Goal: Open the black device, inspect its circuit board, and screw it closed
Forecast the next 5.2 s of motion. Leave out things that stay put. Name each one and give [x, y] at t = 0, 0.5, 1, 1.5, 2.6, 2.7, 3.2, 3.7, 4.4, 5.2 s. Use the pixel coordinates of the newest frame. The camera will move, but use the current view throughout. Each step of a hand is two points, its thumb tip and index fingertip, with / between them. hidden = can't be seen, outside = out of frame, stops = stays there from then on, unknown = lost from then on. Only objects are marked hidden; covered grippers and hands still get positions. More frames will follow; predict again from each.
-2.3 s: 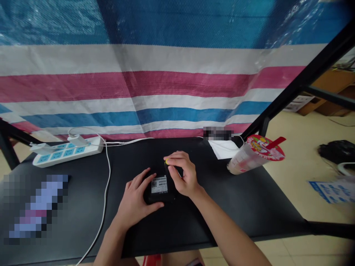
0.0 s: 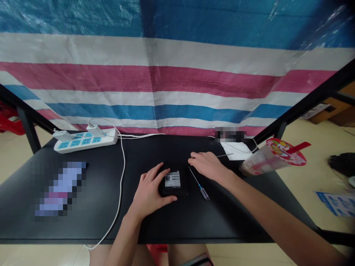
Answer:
black and yellow screwdriver: [214, 157] [202, 177] [198, 190] [195, 190] [216, 183] [212, 177] [196, 177] [184, 183] [197, 176] [192, 177]
right hand: [193, 163]/[192, 165] [190, 177]/[187, 179] [181, 187]/[183, 187] [182, 188]/[180, 189] [213, 171]/[215, 162] [215, 168]/[219, 161] [193, 178]/[192, 168] [183, 189]/[179, 175] [189, 184]/[196, 176] [196, 181]/[193, 176]

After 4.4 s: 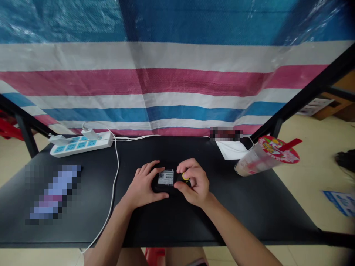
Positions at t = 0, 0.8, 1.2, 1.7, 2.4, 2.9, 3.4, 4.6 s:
right hand: [177, 185]/[182, 177] [183, 182]/[179, 177] [179, 187]/[179, 179] [176, 186]/[174, 179] [179, 189]/[179, 182] [179, 186]/[182, 180] [180, 188]/[181, 183] [178, 187]/[180, 184]

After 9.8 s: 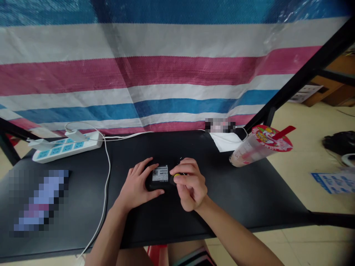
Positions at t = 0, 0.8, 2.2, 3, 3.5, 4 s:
right hand: [179, 185]/[175, 182] [177, 185]/[172, 182] [174, 192]/[175, 184] [175, 186]/[177, 183] [175, 188]/[175, 182] [172, 184]/[178, 181]

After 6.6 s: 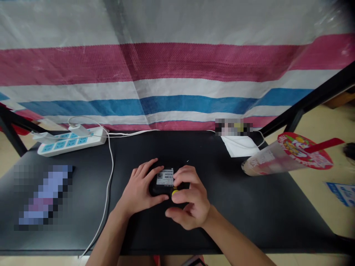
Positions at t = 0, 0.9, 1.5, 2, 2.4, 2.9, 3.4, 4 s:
black and yellow screwdriver: [175, 194] [179, 190] [179, 189] [179, 197] [179, 196] [181, 188] stops
right hand: [173, 204]/[173, 200] [183, 199]/[177, 198] [183, 198]/[181, 196] [182, 201]/[173, 197] [176, 205]/[177, 202] [183, 192]/[182, 191] [179, 196]/[177, 197] [184, 193]/[179, 193]

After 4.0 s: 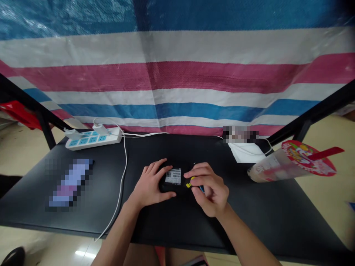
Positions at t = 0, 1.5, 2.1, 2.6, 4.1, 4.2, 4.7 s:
right hand: [193, 187]/[191, 185] [192, 195]/[193, 190] [194, 192]/[193, 190] [188, 192]/[191, 188] [186, 185]/[191, 175] [187, 185]/[186, 173] [197, 185]/[189, 176]

